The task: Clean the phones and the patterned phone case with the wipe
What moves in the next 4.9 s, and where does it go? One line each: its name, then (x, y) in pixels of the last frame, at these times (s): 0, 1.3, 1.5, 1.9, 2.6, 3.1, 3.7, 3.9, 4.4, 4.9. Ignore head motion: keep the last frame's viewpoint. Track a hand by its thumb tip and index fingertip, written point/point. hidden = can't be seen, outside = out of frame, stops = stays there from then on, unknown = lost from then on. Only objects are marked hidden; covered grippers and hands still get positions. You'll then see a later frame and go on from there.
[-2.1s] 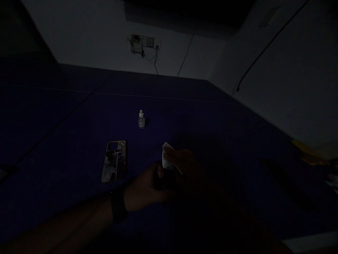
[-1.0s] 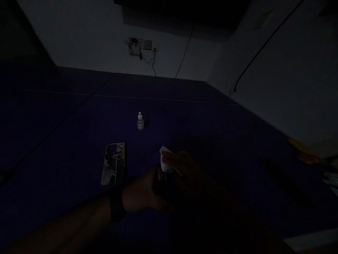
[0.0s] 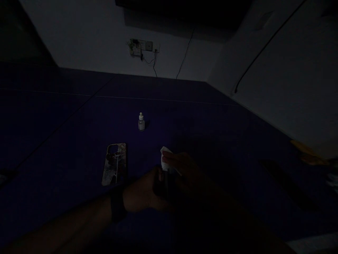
blue smartphone: (167, 181) (168, 181) (169, 180) (166, 172) (166, 177) (166, 182) (167, 182) (168, 181) (166, 184) (166, 179)
white wipe: (167, 159) (176, 157) (177, 156) (163, 189) (171, 159) (170, 158) (170, 160) (176, 158) (173, 158) (163, 193)
left hand: (179, 215)/(183, 186) (167, 225)/(176, 180) (169, 228)/(175, 183) (172, 219)/(175, 181) unknown
right hand: (178, 177)/(164, 163) (173, 166)/(166, 152) (175, 166)/(168, 151) (169, 202)/(156, 193) (178, 178)/(169, 161) (175, 177)/(167, 159) (170, 166)/(165, 162) (173, 165)/(170, 153) (179, 175)/(170, 157) (170, 199)/(159, 199)

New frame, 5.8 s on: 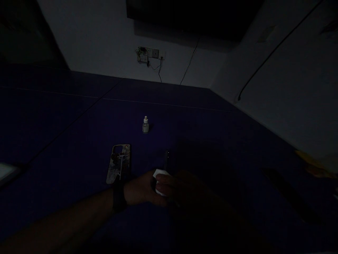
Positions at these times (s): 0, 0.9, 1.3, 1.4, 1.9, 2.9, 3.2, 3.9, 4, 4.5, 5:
blue smartphone: (166, 169) (169, 184) (167, 189) (166, 192) (164, 194) (163, 197) (166, 191) (164, 196) (165, 196) (164, 198) (162, 179)
white wipe: (162, 181) (185, 171) (180, 175) (177, 177) (176, 187) (173, 205) (172, 211) (174, 190) (176, 181) (175, 188) (180, 193)
left hand: (172, 215)/(169, 192) (173, 209)/(168, 167) (173, 215)/(174, 173) (175, 216)/(176, 178) (177, 221)/(177, 181) (174, 224)/(177, 183) (175, 212)/(176, 178) (176, 218)/(176, 185) (175, 223)/(177, 186) (173, 221)/(177, 182) (172, 192)/(165, 163)
right hand: (170, 200)/(157, 189) (175, 209)/(180, 167) (171, 223)/(174, 168) (173, 214)/(177, 179) (171, 221)/(176, 182) unknown

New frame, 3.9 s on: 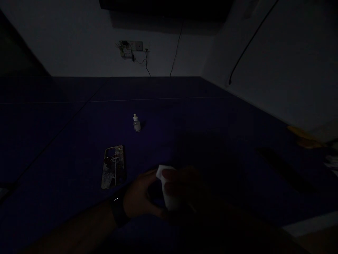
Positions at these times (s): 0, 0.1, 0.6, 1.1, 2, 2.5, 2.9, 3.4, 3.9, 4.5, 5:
blue smartphone: (161, 193) (161, 193) (161, 194) (157, 177) hidden hidden (157, 160) (156, 162) (153, 159) stops
white wipe: (168, 186) (168, 177) (169, 184) (173, 189) (171, 165) (169, 166) (169, 165) (165, 169) (161, 166) (162, 163) (159, 144)
left hand: (174, 213)/(173, 179) (174, 218)/(173, 180) (172, 217)/(173, 176) (169, 187)/(159, 159) unknown
right hand: (167, 210)/(164, 183) (165, 212)/(167, 175) (163, 219)/(159, 171) (174, 204)/(170, 186) (171, 166)/(164, 161) (170, 169)/(163, 165) (172, 168)/(164, 163) (168, 174)/(161, 172) (164, 171)/(158, 168) (168, 168)/(157, 158) (160, 147)/(156, 142)

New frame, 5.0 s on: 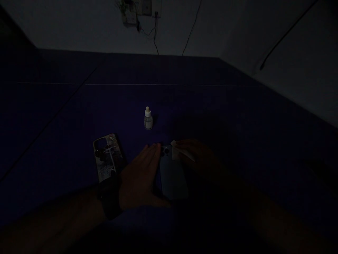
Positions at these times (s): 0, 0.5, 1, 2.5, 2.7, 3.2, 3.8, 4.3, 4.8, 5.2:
left hand: (171, 212)/(164, 145) (171, 210)/(163, 145) (172, 209)/(164, 146) (171, 211)/(165, 147) (170, 211)/(164, 148) (171, 210)/(165, 148) (172, 208)/(164, 147) (172, 205)/(164, 148) (174, 205)/(164, 147) (174, 201)/(164, 149)
right hand: (180, 154)/(174, 147) (179, 156)/(169, 152) (180, 159)/(170, 156) (179, 159)/(174, 159) (178, 156)/(172, 157) (179, 157)/(175, 156) (179, 159)/(174, 159) (179, 157)/(172, 155) (180, 160)/(173, 159) (179, 157)/(171, 151)

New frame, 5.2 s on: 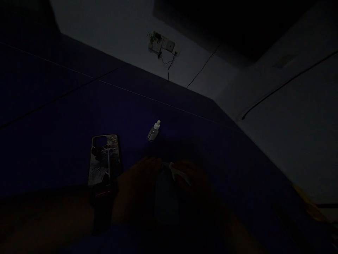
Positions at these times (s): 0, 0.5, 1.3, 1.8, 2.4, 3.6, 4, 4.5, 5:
white wipe: (177, 173) (165, 165) (166, 166) (167, 164) (168, 164) (164, 163) (162, 164) (165, 161) (167, 166)
left hand: (164, 223)/(164, 163) (161, 224)/(163, 165) (162, 219)/(164, 166) (163, 215)/(164, 163) (161, 218)/(162, 163) (155, 190)/(160, 159) (153, 190)/(156, 163) (150, 185)/(157, 163) (159, 200)/(160, 163)
right hand: (176, 175)/(170, 168) (171, 175)/(162, 170) (170, 175)/(160, 171) (169, 174)/(162, 172) (170, 173)/(162, 170) (167, 168)/(159, 163) (166, 169)/(158, 165) (168, 166)/(159, 163) (168, 167)/(162, 159)

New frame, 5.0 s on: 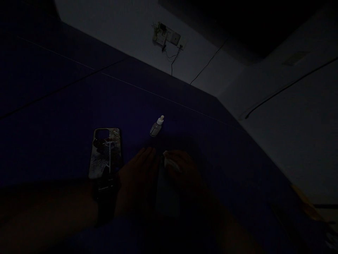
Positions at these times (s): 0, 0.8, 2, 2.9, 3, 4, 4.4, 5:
left hand: (160, 195)/(162, 159) (151, 175)/(159, 159) (163, 201)/(163, 160) (165, 207)/(162, 161) (165, 208)/(160, 161) (164, 202)/(160, 161) (162, 203)/(162, 161) (163, 197)/(160, 161)
right hand: (170, 163)/(164, 155) (170, 165)/(162, 162) (170, 163)/(162, 161) (171, 160)/(163, 157) (169, 162)/(161, 158) (170, 165)/(162, 162) stops

